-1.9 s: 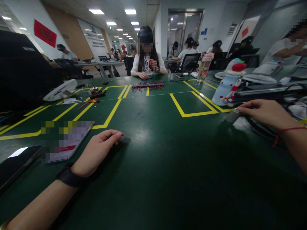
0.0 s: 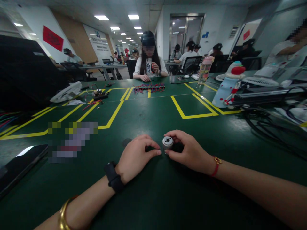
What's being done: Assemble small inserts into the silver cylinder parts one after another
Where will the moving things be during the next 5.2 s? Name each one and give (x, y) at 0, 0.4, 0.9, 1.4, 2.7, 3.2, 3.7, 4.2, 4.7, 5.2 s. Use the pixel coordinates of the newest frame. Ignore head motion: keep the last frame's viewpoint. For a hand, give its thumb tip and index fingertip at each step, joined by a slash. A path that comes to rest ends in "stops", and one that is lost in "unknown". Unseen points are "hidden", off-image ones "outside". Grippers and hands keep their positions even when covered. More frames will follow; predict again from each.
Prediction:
silver metal cylinder: (168, 143) (177, 133) (236, 114) (234, 117) (233, 118) (196, 122) (165, 145) (167, 144) (187, 128) (215, 122)
left hand: (161, 150)/(160, 150) (160, 147)/(158, 141) (123, 133)/(123, 135) (126, 137)/(126, 139) (126, 138)/(126, 140) (126, 138)/(127, 140) (144, 141)/(148, 136) (157, 143)/(157, 141) (155, 145)/(154, 138) (124, 130)/(126, 131)
right hand: (169, 152)/(165, 138) (178, 138)/(178, 126) (222, 117)/(234, 108) (175, 137)/(174, 138) (237, 112)/(240, 109) (200, 125)/(201, 115) (167, 157)/(166, 135) (168, 153)/(164, 138) (186, 132)/(185, 122) (218, 116)/(229, 110)

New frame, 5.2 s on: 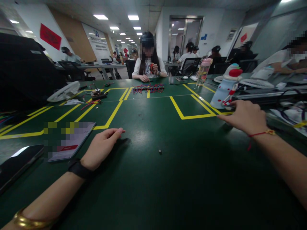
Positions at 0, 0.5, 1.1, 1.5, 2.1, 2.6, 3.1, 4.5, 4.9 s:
silver metal cylinder: (213, 123) (233, 120) (233, 120) (233, 120) (209, 116) (165, 147) (166, 147) hidden (231, 116)
left hand: (123, 130)/(125, 131) (124, 132)/(126, 134) (125, 134)/(127, 135) (124, 134)/(127, 136) (125, 132)/(127, 135) (143, 138)/(147, 136) (156, 144)/(157, 142) (124, 132)/(127, 134) (127, 135)/(128, 136)
right hand: (216, 117)/(227, 111) (186, 125)/(184, 125) (239, 112)/(243, 112) (236, 113)/(241, 112) (211, 115)/(213, 110) (167, 159)/(166, 136) (169, 156)/(166, 143) (206, 117)/(214, 108) (171, 146)/(170, 147)

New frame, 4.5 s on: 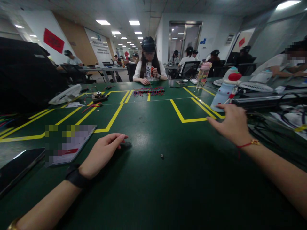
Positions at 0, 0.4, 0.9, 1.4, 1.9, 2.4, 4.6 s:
silver metal cylinder: hidden (232, 119) (232, 119) (232, 119) (232, 119) (221, 117) hidden
left hand: (126, 136)/(128, 138) (128, 138)/(130, 140) (128, 140)/(129, 141) (128, 140)/(129, 142) (128, 141)/(130, 142) (130, 141)/(131, 143) (125, 136)/(128, 138)
right hand: (207, 120)/(215, 111) (173, 150)/(172, 151) (242, 115)/(244, 114) (239, 114)/(241, 113) (236, 115)/(239, 114) (220, 117)/(225, 111) unknown

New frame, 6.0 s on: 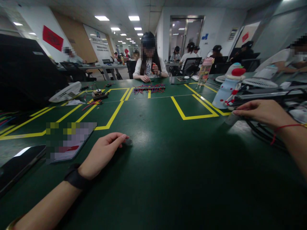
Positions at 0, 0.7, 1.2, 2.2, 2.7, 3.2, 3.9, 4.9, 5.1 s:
silver metal cylinder: (232, 119) (232, 119) (201, 121) (170, 146) (174, 141) (236, 113) (235, 117) stops
left hand: (128, 135)/(129, 138) (127, 136)/(129, 138) (129, 136)/(130, 138) (161, 149)/(162, 148) (161, 152)/(163, 145) (125, 132)/(128, 134) (128, 135)/(130, 137) stops
right hand: (233, 113)/(238, 111) (233, 117)/(237, 111) (204, 124)/(206, 115) (171, 156)/(171, 142) (176, 147)/(175, 132) (222, 115)/(235, 104) (182, 132)/(182, 131) (235, 109)/(240, 111) (237, 110)/(241, 112)

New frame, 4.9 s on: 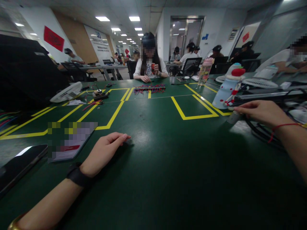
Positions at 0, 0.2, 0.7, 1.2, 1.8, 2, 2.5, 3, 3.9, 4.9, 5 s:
silver metal cylinder: (234, 118) (234, 118) (204, 119) (167, 145) (169, 143) (169, 144) (226, 114) (236, 118) stops
left hand: (128, 135)/(131, 138) (127, 136)/(131, 138) (128, 136)/(132, 138) (143, 140)/(146, 136) (161, 148)/(161, 147) (166, 153)/(163, 152) (131, 134)/(132, 132) (124, 133)/(127, 134) (125, 134)/(127, 135) stops
right hand: (234, 109)/(240, 111) (237, 110)/(240, 112) (206, 122)/(205, 113) (170, 156)/(167, 133) (171, 152)/(167, 137) (170, 154)/(167, 138) (219, 118)/(227, 113) (176, 143)/(172, 133) (198, 120)/(195, 117) (239, 110)/(239, 106) (239, 111)/(239, 107)

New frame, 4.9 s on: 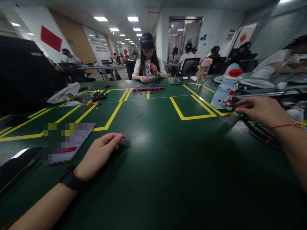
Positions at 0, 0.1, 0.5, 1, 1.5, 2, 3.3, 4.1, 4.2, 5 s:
silver metal cylinder: (234, 118) (234, 118) (234, 118) (234, 119) (189, 133) (166, 145) hidden hidden (230, 119) (230, 119)
left hand: (123, 136)/(126, 137) (123, 136)/(126, 137) (123, 136)/(126, 137) (124, 135)/(126, 137) (126, 136)/(127, 138) (161, 142)/(164, 139) (131, 136)/(132, 138) (133, 137)/(133, 141) stops
right hand: (237, 110)/(237, 106) (236, 111)/(237, 107) (239, 113)/(238, 108) (236, 113)/(242, 105) (194, 136)/(192, 125) (166, 158)/(164, 138) (215, 116)/(223, 111) (224, 111)/(220, 106) (233, 111)/(229, 107) (233, 112)/(232, 106)

